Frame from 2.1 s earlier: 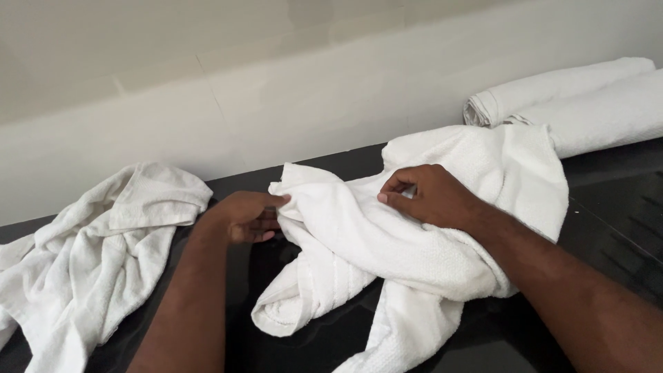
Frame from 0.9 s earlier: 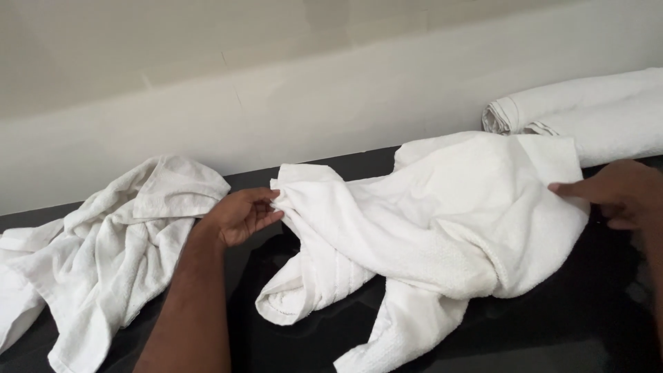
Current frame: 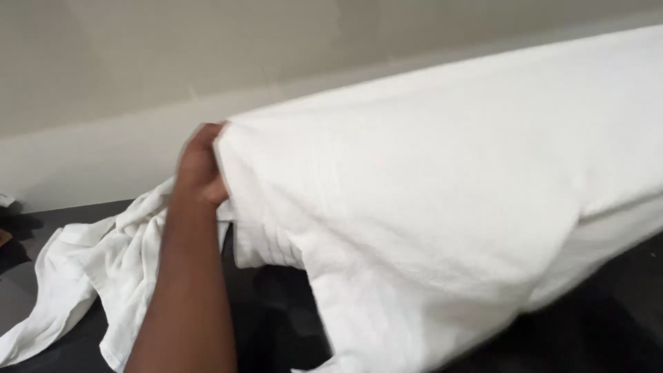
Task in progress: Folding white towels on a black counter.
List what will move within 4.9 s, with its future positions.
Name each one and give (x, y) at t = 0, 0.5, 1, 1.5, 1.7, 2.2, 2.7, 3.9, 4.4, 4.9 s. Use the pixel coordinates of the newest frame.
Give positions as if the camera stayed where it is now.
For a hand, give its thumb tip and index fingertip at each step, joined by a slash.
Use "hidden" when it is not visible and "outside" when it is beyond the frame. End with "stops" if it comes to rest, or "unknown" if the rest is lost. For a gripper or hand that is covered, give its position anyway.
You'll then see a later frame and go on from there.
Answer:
white towel with yellow tag: (435, 192) (444, 260) (442, 260) (437, 250) (432, 250) (424, 241) (428, 242) (435, 226) (438, 211) (426, 225)
left hand: (226, 131)/(248, 130) (321, 206)/(308, 213) (296, 187)/(293, 198) (263, 183)/(274, 193) (257, 188)/(268, 197) (252, 190)/(263, 195) (279, 203)/(284, 212) (299, 196)/(297, 202) (261, 195)/(266, 196) (287, 224)/(274, 209)
right hand: (604, 103)/(587, 123) (550, 179)/(554, 180) (573, 198)/(580, 209) (587, 181)/(598, 199) (623, 164)/(618, 185) (590, 169)/(586, 178) (583, 198)/(574, 187) (586, 162)/(624, 179) (621, 181)/(638, 166) (603, 194)/(625, 166)

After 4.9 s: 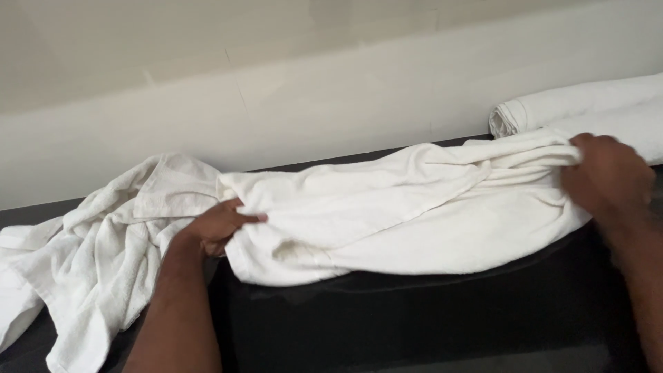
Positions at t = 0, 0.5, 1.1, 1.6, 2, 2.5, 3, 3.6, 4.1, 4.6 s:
white towel with yellow tag: (404, 212) (416, 200) (467, 191) (463, 196) (465, 197) (462, 195) (450, 207) (447, 210) (445, 209) (470, 193)
left hand: (263, 216)/(249, 202) (273, 199)/(248, 185) (354, 209)/(325, 170) (324, 220)/(297, 170) (330, 195)/(298, 172) (341, 205)/(306, 166) (333, 178)/(333, 178) (362, 206)/(361, 183) (326, 246)/(342, 192) (323, 181)/(312, 160)
right hand: (568, 177)/(588, 149) (547, 177)/(547, 134) (375, 229)/(368, 200) (393, 196)/(384, 185) (401, 194)/(386, 180) (387, 213)/(377, 185) (440, 149)/(441, 148) (440, 146)/(439, 149) (459, 135)/(445, 147) (384, 180)/(386, 169)

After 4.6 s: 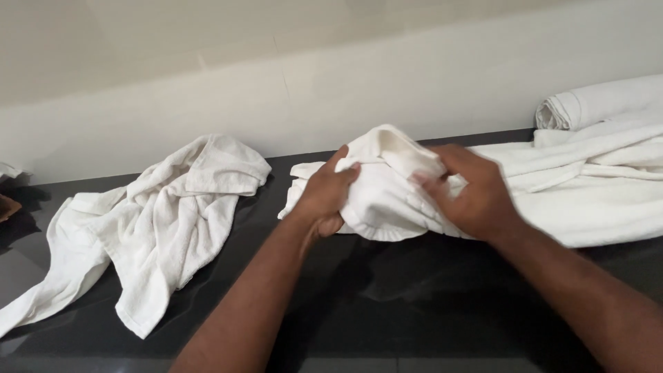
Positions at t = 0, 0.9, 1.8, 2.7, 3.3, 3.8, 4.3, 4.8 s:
white towel with yellow tag: (516, 186) (527, 189) (536, 190) (525, 193) (520, 190) (517, 190) (515, 188) (477, 162)
left hand: (362, 168)/(350, 147) (406, 203)/(375, 145) (400, 203)/(395, 191) (434, 218)/(433, 189) (405, 195)/(401, 185) (396, 186)/(407, 186) (396, 188)/(400, 181) (305, 161)/(295, 152)
right hand: (426, 169)/(428, 158) (450, 162)/(449, 146) (474, 137)/(453, 153) (446, 161)/(450, 159) (423, 197)/(408, 178) (420, 201)/(404, 174) (422, 206)/(401, 172) (452, 214)/(433, 161)

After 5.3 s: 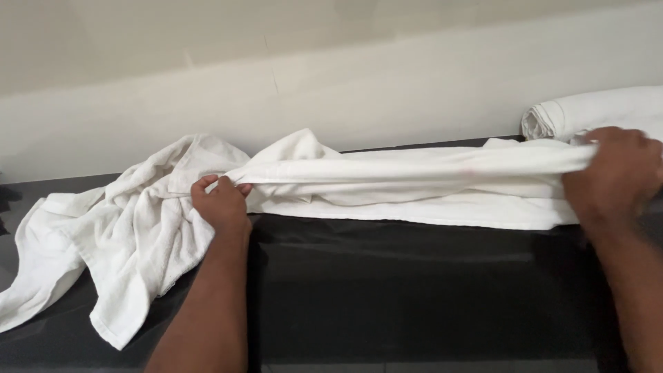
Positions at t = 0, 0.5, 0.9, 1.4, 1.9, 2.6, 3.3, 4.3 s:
white towel with yellow tag: (414, 184) (417, 185) (417, 196) (417, 196) (424, 178) (426, 183) (426, 177) (426, 176)
left hand: (228, 180)/(216, 174) (223, 180)/(221, 179) (300, 184)/(310, 175) (324, 191)/(325, 182) (251, 172)/(247, 163) (242, 179)/(237, 178) (221, 165)/(220, 155) (220, 175)/(215, 163)
right hand: (578, 179)/(590, 147) (590, 163)/(580, 176) (537, 195)/(553, 180) (530, 185)/(541, 183) (595, 143)/(605, 144) (594, 166)/(616, 167) (642, 153)/(647, 130) (638, 149)/(645, 136)

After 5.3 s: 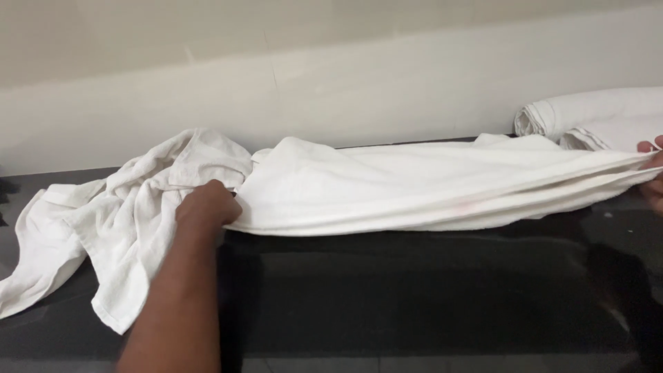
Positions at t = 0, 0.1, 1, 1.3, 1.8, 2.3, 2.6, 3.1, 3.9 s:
white towel with yellow tag: (430, 186) (430, 191) (425, 192) (420, 191) (394, 180) (382, 172) (383, 172) (383, 171) (388, 177)
left hand: (232, 204)/(226, 199) (232, 210)/(228, 202) (417, 245)/(417, 230) (439, 251)/(416, 224) (375, 205)/(383, 195) (364, 193)/(372, 183) (379, 196)/(374, 188) (391, 206)/(380, 184) (400, 200)/(381, 201)

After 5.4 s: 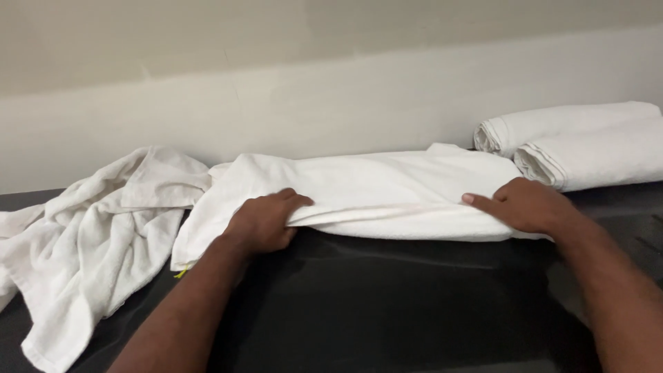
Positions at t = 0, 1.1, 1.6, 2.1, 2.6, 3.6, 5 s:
white towel with yellow tag: (363, 197) (374, 198) (371, 198) (363, 205) (353, 206) (364, 217) (353, 221)
left hand: (290, 229)/(308, 201) (377, 238)/(349, 196) (427, 249)/(429, 208) (487, 286)/(481, 196) (470, 259)/(465, 242) (440, 257)/(455, 261) (411, 220)/(408, 216)
right hand: (467, 203)/(499, 222) (494, 207)/(528, 206) (497, 181)/(516, 196) (497, 187)/(506, 158) (486, 165)/(476, 179) (470, 191)/(489, 205) (510, 186)/(498, 199)

